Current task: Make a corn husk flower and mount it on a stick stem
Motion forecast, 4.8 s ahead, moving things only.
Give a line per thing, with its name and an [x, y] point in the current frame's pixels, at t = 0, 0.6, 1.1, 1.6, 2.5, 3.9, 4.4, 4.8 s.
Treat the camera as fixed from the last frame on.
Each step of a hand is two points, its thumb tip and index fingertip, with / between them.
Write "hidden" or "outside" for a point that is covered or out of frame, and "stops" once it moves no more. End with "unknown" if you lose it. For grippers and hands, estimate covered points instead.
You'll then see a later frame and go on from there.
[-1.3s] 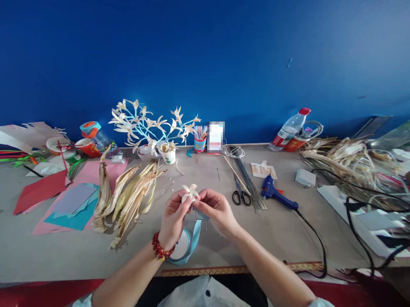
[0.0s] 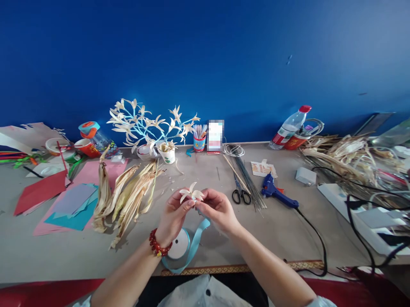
left hand: [192, 201]/[190, 194] [192, 203]/[191, 198] [192, 197]/[190, 196] [191, 199]/[190, 194] [193, 202]/[194, 208] [192, 200]/[192, 202] [192, 199]/[190, 199] [191, 200]/[192, 205]

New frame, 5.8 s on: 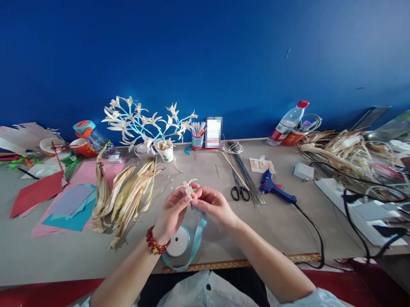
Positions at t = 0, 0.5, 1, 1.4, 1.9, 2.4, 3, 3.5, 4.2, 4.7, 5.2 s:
left hand: [191, 196]/[193, 198] [190, 197]/[192, 201] [191, 196]/[190, 196] [191, 196]/[193, 199] [189, 195]/[189, 194] [188, 193]/[187, 191] [187, 193]/[187, 193] [189, 196]/[188, 196] [189, 198]/[190, 203] [191, 197]/[190, 200] [190, 197]/[192, 202]

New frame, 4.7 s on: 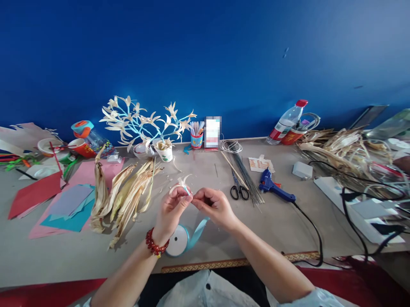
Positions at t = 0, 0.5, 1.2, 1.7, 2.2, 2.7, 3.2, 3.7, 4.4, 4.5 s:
corn husk flower on a stem: [183, 185] [184, 185] [181, 183] [181, 182] [179, 188] [179, 187] [169, 192] [158, 198] [166, 186] [165, 186]
left hand: [190, 196]/[189, 199] [189, 196]/[192, 201] [189, 196]/[191, 199] [190, 196]/[192, 201] [190, 199]/[192, 199] [190, 199]/[192, 198] [186, 199]/[188, 198] [179, 196]/[181, 199] [185, 196]/[185, 197] [184, 196]/[185, 197]
right hand: [192, 200]/[197, 206] [194, 204]/[198, 207] [194, 202]/[197, 205] [195, 201]/[197, 204] [194, 201]/[196, 205] [195, 200]/[198, 205] [195, 200]/[195, 199] [198, 213]/[196, 217] [195, 203]/[194, 202] [192, 204]/[194, 199]

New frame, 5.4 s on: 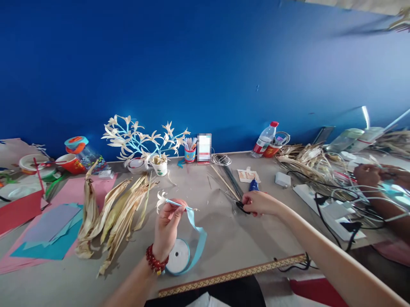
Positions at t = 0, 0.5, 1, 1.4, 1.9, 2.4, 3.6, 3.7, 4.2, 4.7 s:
corn husk flower on a stem: [164, 200] [164, 198] [164, 196] [165, 196] [166, 196] [167, 197] [167, 200] [166, 201] [168, 210] [170, 215]
light blue ribbon from a spool: [201, 239] [200, 235] [201, 240] [199, 239] [203, 239] [204, 244] [203, 239] [203, 239] [203, 245] [206, 246]
black-handled scissors: [238, 203] [234, 206] [205, 214] [202, 213] [204, 214] [203, 216] [222, 207] stops
left hand: [183, 206]/[183, 206] [181, 202]/[182, 203] [181, 201]/[182, 203] [183, 203]/[182, 203] [183, 203]/[182, 203] [186, 206]/[185, 204] [186, 207]/[187, 209] [186, 208]/[186, 209] [188, 213]/[189, 216] [190, 216]/[190, 220]
right hand: [246, 210]/[245, 207] [234, 211]/[235, 210] [209, 226]/[213, 217] [208, 222]/[210, 215] [209, 221]/[212, 218] [203, 228]/[210, 218] [227, 212]/[232, 211] [228, 216]/[231, 212] [194, 214]/[191, 217] [196, 212]/[196, 222]

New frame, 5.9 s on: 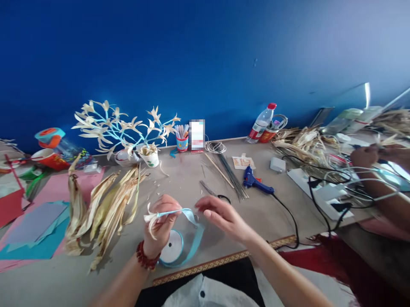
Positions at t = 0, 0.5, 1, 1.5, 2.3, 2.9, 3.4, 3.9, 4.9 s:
corn husk flower on a stem: [155, 217] [154, 214] [154, 213] [149, 209] [153, 212] [153, 212] [151, 211] [150, 210] [148, 209]
light blue ribbon from a spool: [198, 234] [200, 231] [200, 231] [193, 226] [192, 230] stops
blue hot glue gun: [253, 181] [251, 180] [269, 163] [236, 200] [218, 223] [216, 223] [215, 224] [216, 225] [217, 227]
left hand: [177, 211]/[177, 214] [176, 210]/[176, 211] [174, 209]/[177, 210] [172, 201]/[173, 206] [174, 205]/[175, 208] [174, 205]/[177, 208] [174, 204]/[175, 209] stops
right hand: [205, 211]/[199, 209] [259, 190]/[254, 178] [267, 164]/[262, 170] [228, 208]/[223, 209] [215, 226]/[212, 221] [213, 227]/[217, 229] [213, 229]/[216, 228] stops

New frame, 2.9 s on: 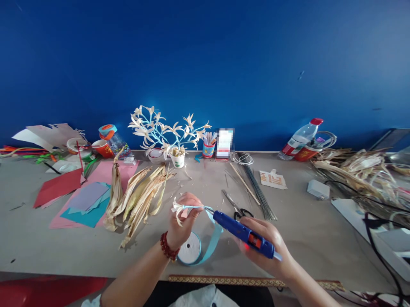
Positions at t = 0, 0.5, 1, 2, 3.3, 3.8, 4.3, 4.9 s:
corn husk flower on a stem: [180, 208] [180, 206] [179, 206] [177, 204] [178, 204] [177, 203] [171, 198] [176, 199]
blue hot glue gun: [245, 235] [244, 235] [246, 237] [246, 239] [249, 240] [247, 241] [248, 235] [277, 195]
left hand: [200, 206]/[201, 210] [200, 205]/[201, 210] [200, 205]/[201, 211] [198, 205]/[199, 209] [199, 204]/[199, 209] [199, 205]/[198, 211] [194, 200]/[194, 203] [197, 202]/[196, 205]
right hand: [239, 239]/[243, 241] [239, 240]/[242, 241] [241, 241]/[243, 240] [240, 243]/[243, 241] [242, 243]/[244, 239] [240, 244]/[240, 237] [243, 244]/[241, 233] [283, 200]/[284, 194]

